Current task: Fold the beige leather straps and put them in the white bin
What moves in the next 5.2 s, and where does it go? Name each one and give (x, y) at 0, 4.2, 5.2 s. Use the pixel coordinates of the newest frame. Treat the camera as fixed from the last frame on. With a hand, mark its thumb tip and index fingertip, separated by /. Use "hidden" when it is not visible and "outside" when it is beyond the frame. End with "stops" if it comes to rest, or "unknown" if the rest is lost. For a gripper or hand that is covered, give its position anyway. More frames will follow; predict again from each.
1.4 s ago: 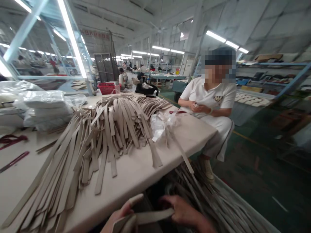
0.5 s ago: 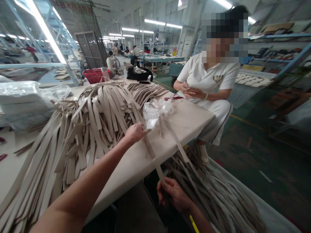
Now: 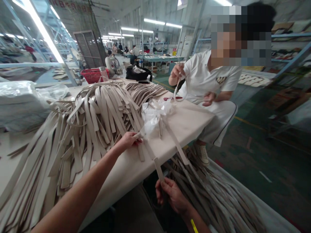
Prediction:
beige leather strap: (158, 170) (158, 152) (89, 231)
thin white cloth strip: (142, 133) outside (71, 225)
left hand: (142, 135)/(141, 140) (27, 226)/outside (76, 217)/(76, 221)
right hand: (161, 181)/(157, 187) (155, 129)/(154, 128) outside

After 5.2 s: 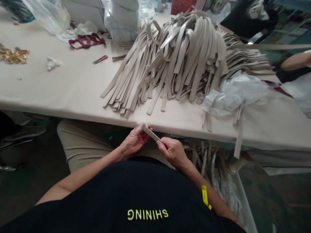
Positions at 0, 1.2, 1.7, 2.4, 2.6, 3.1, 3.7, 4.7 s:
beige leather strap: (153, 135) (150, 140) (157, 141) (148, 141) (156, 141) (162, 143) (150, 147) (151, 164)
thin white cloth strip: (144, 125) (143, 140) (142, 139) hidden hidden hidden (146, 144) hidden
left hand: (147, 123)/(146, 125) (147, 139)/(144, 140) (149, 140)/(146, 141) (152, 141)/(150, 142) (147, 138)/(144, 139) (146, 139)/(145, 139) (145, 136)/(149, 139) (150, 143)/(153, 142)
right hand: (160, 143)/(167, 152) (157, 144)/(155, 135) (165, 142)/(162, 133) (154, 142)/(150, 136) (165, 152)/(161, 144) (191, 155)/(187, 152) (157, 149)/(153, 150) (186, 140)/(177, 141)

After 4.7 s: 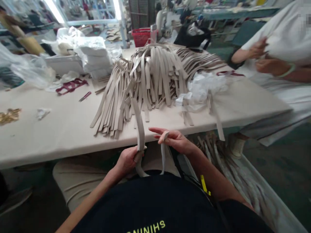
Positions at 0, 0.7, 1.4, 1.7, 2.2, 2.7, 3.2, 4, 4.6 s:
beige leather strap: (145, 173) (169, 143) (264, 158) (257, 165) hidden hidden hidden hidden hidden
thin white cloth strip: hidden hidden hidden hidden hidden hidden hidden (153, 137) (162, 141)
left hand: (142, 154)/(145, 152) (169, 147)/(168, 148) (161, 160)/(160, 157) (152, 162)/(153, 158) (152, 162)/(152, 158) (152, 162)/(153, 158) (155, 163)/(156, 160) (154, 138)/(164, 138) (168, 149)/(170, 152)
right hand: (164, 140)/(159, 143) (182, 138)/(170, 136) (303, 155)/(285, 151) (272, 156)/(269, 153) unknown

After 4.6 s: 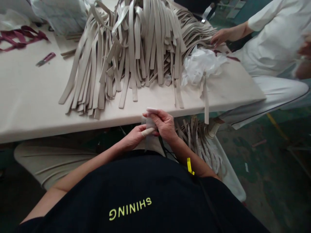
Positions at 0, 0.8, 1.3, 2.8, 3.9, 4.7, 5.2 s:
beige leather strap: hidden hidden hidden (124, 92) (119, 134) (117, 134) (121, 133)
thin white cloth strip: (150, 122) (146, 123) (146, 125) (83, 144) (106, 132) (105, 133) (114, 134)
left hand: (155, 130)/(156, 133) (144, 137)/(146, 135) (146, 139)/(143, 137) (82, 143)/(81, 143) (100, 129)/(103, 130) (101, 129)/(105, 130) (111, 132)/(111, 134)
right hand: (150, 114)/(147, 110) (152, 110)/(150, 107) (150, 109)/(148, 107) (127, 89)/(123, 90) (122, 132)/(132, 132) (122, 133)/(131, 135) (122, 135)/(124, 132)

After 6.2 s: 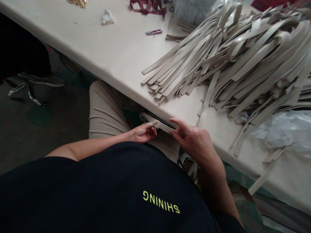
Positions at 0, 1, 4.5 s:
beige leather strap: (165, 128) (166, 130) (145, 147)
left hand: (157, 122)/(156, 124) (165, 128)/(162, 130) (127, 77)/(133, 80)
right hand: (171, 130)/(168, 120) (174, 132)/(169, 124) (198, 142)/(182, 143)

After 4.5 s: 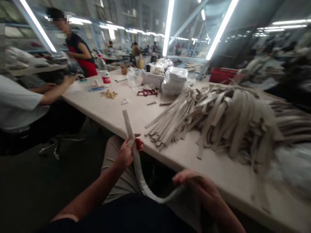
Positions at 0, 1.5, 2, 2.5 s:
beige leather strap: (148, 193) hidden hidden (208, 203)

